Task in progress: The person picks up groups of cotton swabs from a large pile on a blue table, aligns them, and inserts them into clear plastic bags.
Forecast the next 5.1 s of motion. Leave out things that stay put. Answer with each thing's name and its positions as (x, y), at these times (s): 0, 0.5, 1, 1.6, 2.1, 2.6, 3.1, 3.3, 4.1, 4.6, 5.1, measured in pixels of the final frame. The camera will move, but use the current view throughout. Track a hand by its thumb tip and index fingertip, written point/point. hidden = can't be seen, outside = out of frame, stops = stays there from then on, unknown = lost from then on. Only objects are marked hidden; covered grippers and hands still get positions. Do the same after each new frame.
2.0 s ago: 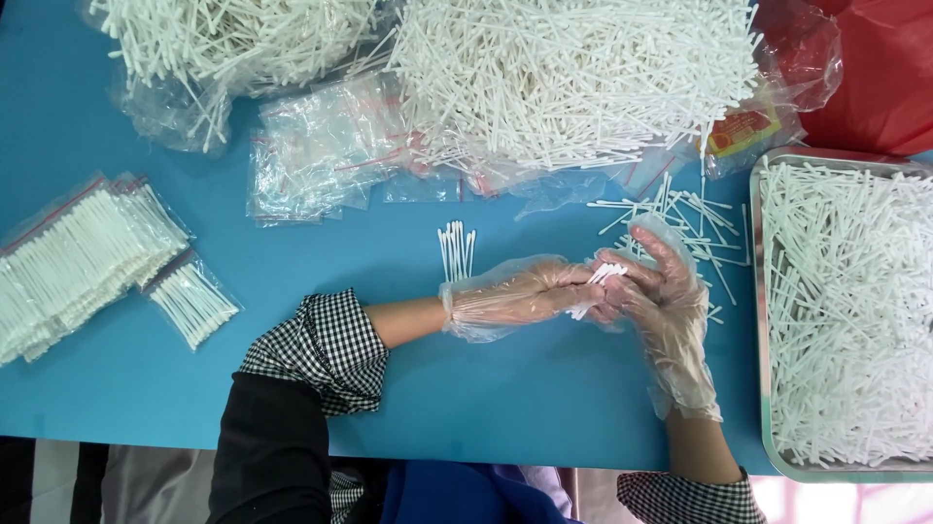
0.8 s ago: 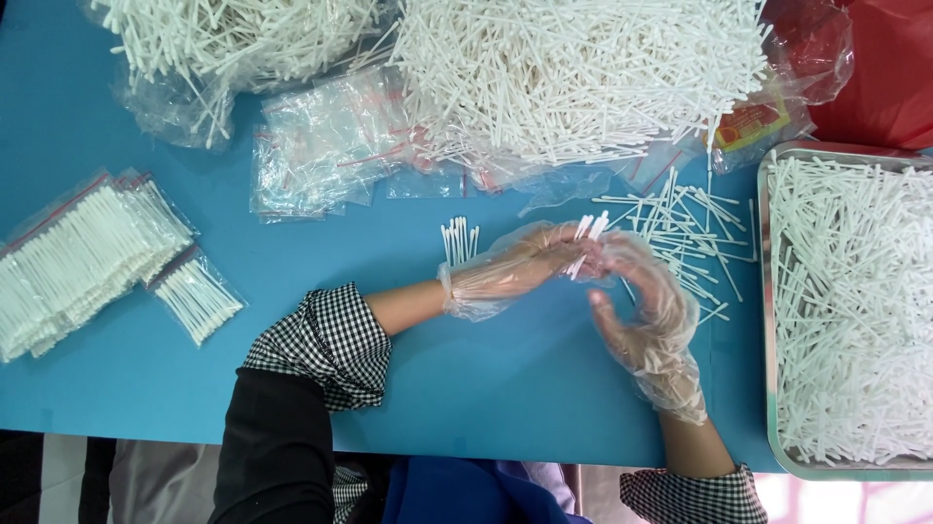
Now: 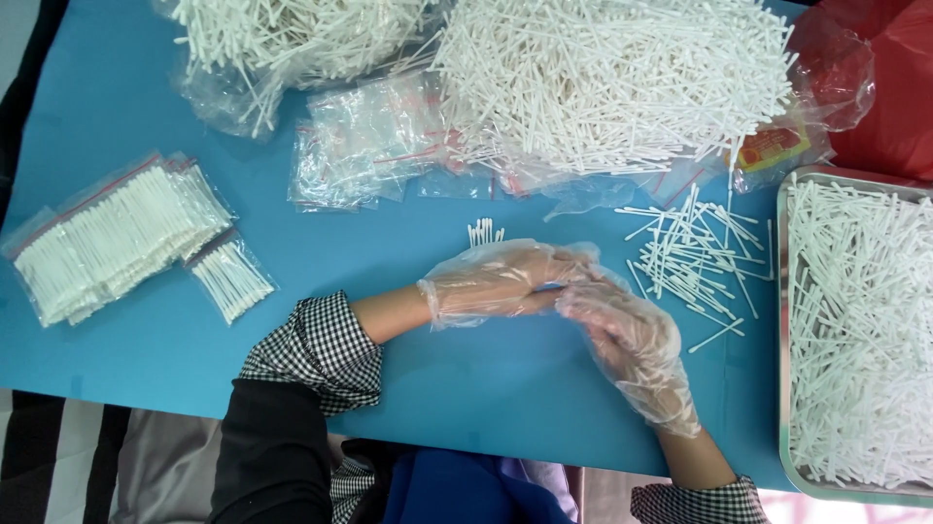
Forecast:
small bunch of white cotton swabs: (552, 270) (480, 255) (476, 261) hidden hidden hidden hidden hidden hidden hidden hidden
small bunch of white cotton swabs: hidden hidden hidden hidden (667, 247) (650, 236) (665, 244) (656, 247) (740, 248) (595, 252) (569, 242)
left hand: (590, 308)/(616, 280) (452, 287)/(456, 231) (455, 287)/(467, 235) (614, 289)/(646, 242) (633, 277)/(644, 234) (675, 261)/(686, 222) (661, 235)/(664, 241) (650, 226)/(660, 227) (633, 283)/(656, 208) (564, 277)/(582, 266) (558, 269)/(568, 264)
right hand: (579, 320)/(564, 304) (483, 293)/(455, 281) (481, 298)/(471, 284) (643, 275)/(708, 219) (659, 274)/(682, 271) (666, 277)/(686, 253) (645, 248)/(658, 233) (660, 265)/(666, 253) (727, 247)/(727, 228) (586, 240)/(556, 248) (555, 274)/(563, 224)

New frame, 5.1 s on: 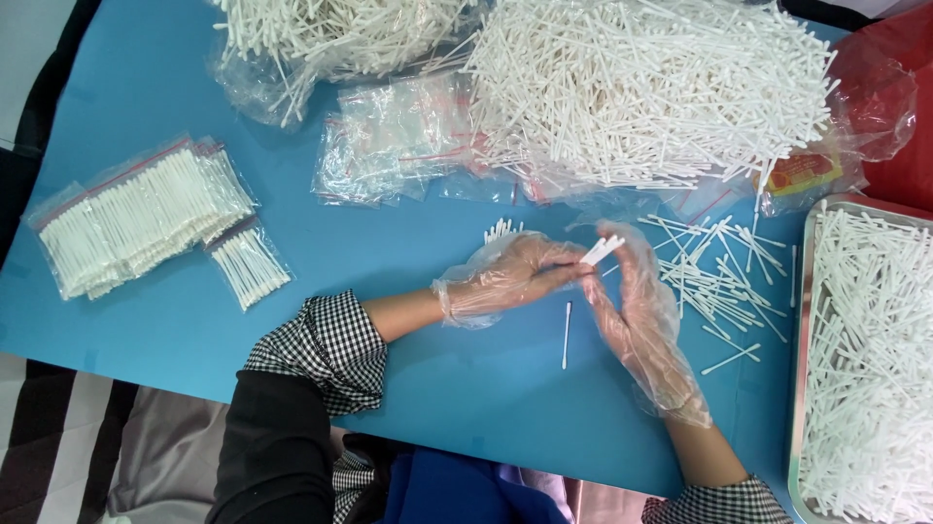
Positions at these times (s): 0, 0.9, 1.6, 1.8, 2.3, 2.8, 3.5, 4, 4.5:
aligned bundle of white cotton swabs: (503, 231) (503, 231) (503, 231) (503, 231) (503, 231) (503, 231) (503, 231) (486, 247) (414, 256)
small bunch of white cotton swabs: (599, 253) (585, 293) (600, 294) (601, 295) (587, 273) (607, 278) (548, 272) (500, 244) hidden
left hand: (586, 279)/(596, 276) (585, 312)/(597, 308) (597, 313)/(606, 313) (590, 313)/(599, 308) (602, 271)/(598, 294) (590, 289)/(609, 283) (528, 287)/(518, 209) (498, 305)/(488, 226) (415, 197)/(393, 143)
right hand: (581, 284)/(594, 235) (593, 307)/(595, 290) (602, 301)/(622, 256) (604, 293)/(620, 277) (609, 313)/(600, 298) (601, 290)/(619, 260) (547, 254)/(545, 234) (508, 239)/(514, 203) (452, 184)/(462, 158)

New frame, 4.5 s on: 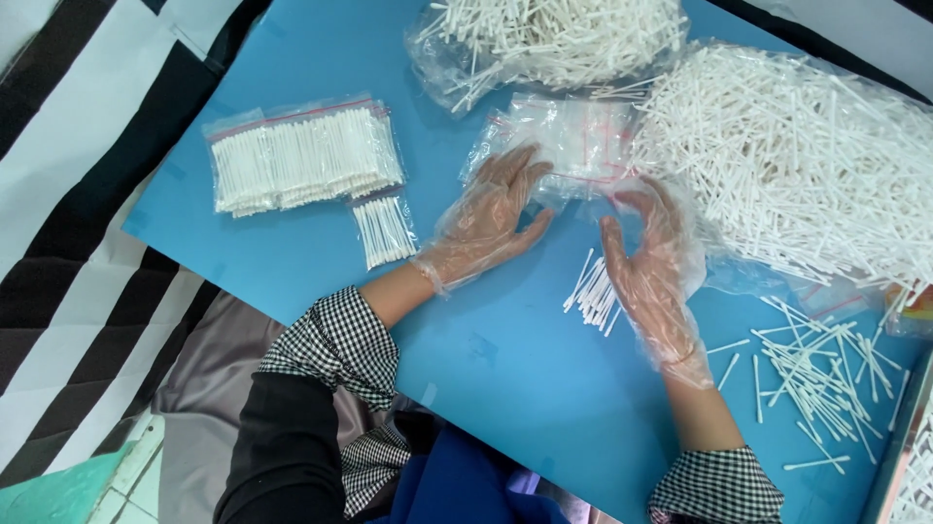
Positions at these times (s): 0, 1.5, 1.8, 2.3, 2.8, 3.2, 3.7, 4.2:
small clear zip bag with red seal: hidden (560, 254) (564, 264) (564, 287) (549, 239) (535, 226) stops
left hand: (552, 216)/(550, 158) (581, 283)/(587, 210) (582, 296)/(591, 216) (578, 316)/(604, 256) (555, 265)/(558, 213) (592, 316)/(590, 250) (560, 309)/(564, 307) (582, 291)/(595, 301)
right hand: (601, 216)/(620, 193) (574, 259)/(570, 245) (582, 262)/(582, 251) (573, 286)/(586, 280) (635, 279)/(593, 241) (608, 303)/(595, 272) (580, 321)/(589, 316) (599, 368)/(604, 319)

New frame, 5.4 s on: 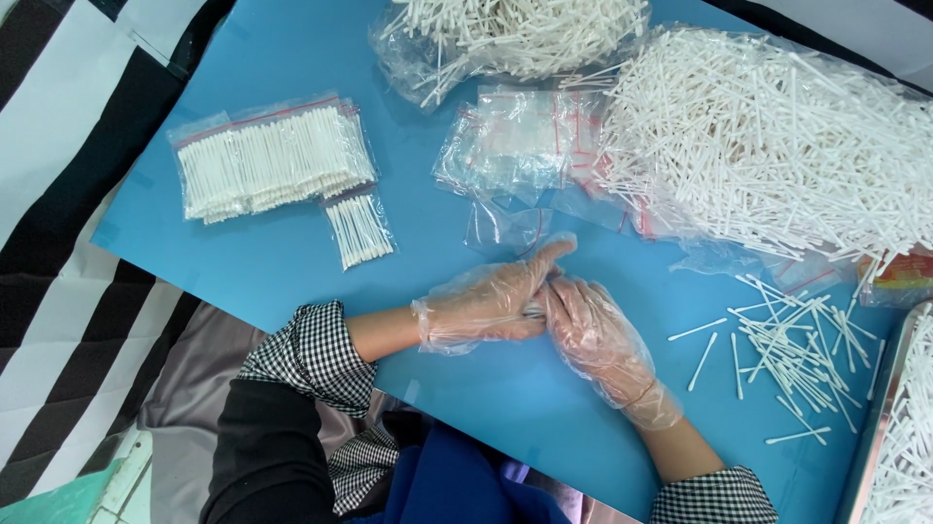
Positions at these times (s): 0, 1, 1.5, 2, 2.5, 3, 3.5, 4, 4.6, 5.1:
aligned bundle of white cotton swabs: (536, 304) (570, 263) (567, 287) (572, 304) (563, 275) (582, 283) (575, 277) (582, 272) (603, 271) (592, 277)
small clear zip bag with red seal: (507, 223) (540, 256) (549, 281) (557, 299) (552, 277) (569, 280) (564, 276) (568, 272) (585, 268) (577, 275)
left hand: (562, 312)/(573, 246) (556, 282)/(553, 235) (560, 303)/(550, 273) (573, 333)/(577, 291) (565, 301)/(562, 244) (562, 287)/(567, 280) (575, 287)/(567, 286) (572, 278)/(583, 267) (587, 253)/(587, 249) (586, 266)/(573, 262)
right hand: (545, 313)/(544, 295) (587, 274)/(588, 255) (567, 299)/(580, 257) (548, 311)/(583, 273) (545, 298)/(564, 279) (594, 285)/(599, 275) (583, 277)/(599, 272) (583, 262)/(600, 243) (616, 255)/(619, 250) (595, 265)/(607, 243)

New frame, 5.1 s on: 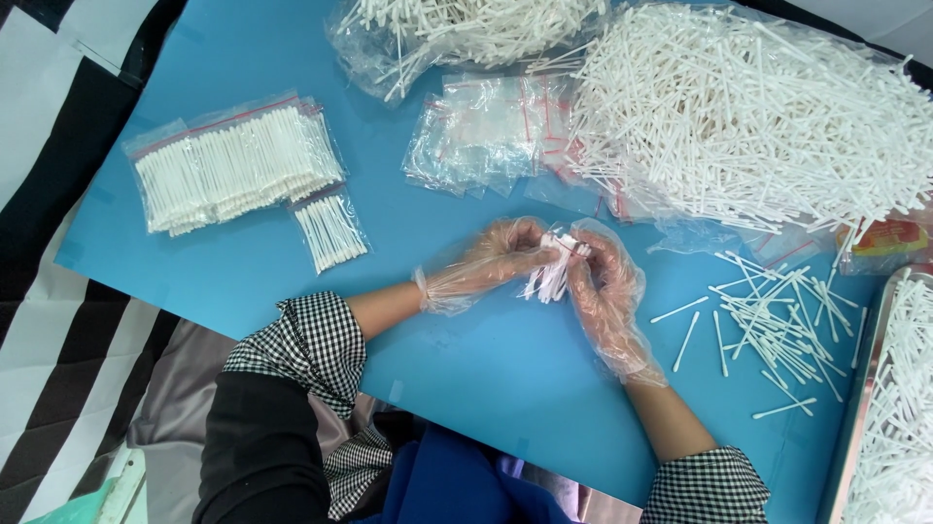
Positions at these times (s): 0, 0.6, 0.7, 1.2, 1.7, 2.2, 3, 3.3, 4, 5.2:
left hand: (558, 256)/(546, 252) (547, 257)/(555, 254) (553, 255)/(554, 259) (565, 274)/(559, 266) (553, 265)/(554, 274) (571, 277)/(565, 249) (562, 281)/(551, 278) (557, 281)/(550, 274) (577, 281)/(558, 277) (560, 243)/(560, 254)
right hand: (567, 254)/(579, 231) (561, 251)/(574, 233) (557, 254)/(567, 243) (554, 260)/(564, 249) (554, 259)/(566, 255) (561, 253)/(573, 246) (573, 260)/(583, 239) (568, 263)/(578, 240) (563, 267)/(582, 253) (578, 260)/(589, 252)

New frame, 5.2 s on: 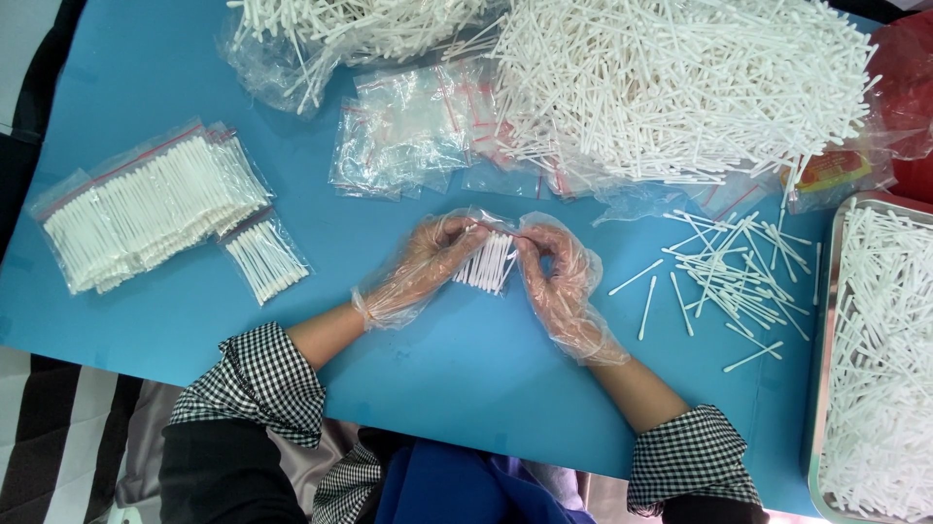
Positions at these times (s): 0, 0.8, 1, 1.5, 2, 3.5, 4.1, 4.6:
aligned bundle of white cotton swabs: (485, 261) (493, 266) (495, 269) (502, 277) (495, 270) (497, 259) (507, 254) (500, 244)
small clear zip bag with red seal: (487, 255) (494, 258) (495, 262) (502, 268) (496, 262) (499, 249) (509, 244) (503, 233)
left hand: (491, 225)/(496, 236) (492, 218)/(499, 228) (498, 226)/(500, 233) (507, 230)/(504, 243) (488, 216)/(480, 237) (514, 230)/(496, 235) (512, 245)/(497, 250) (518, 252)/(507, 239)
right hand: (523, 238)/(532, 228) (517, 227)/(519, 228) (514, 227)/(515, 233) (508, 228)/(509, 233) (520, 227)/(528, 246) (505, 230)/(506, 246) (509, 218)/(515, 251) (493, 238)/(502, 238)

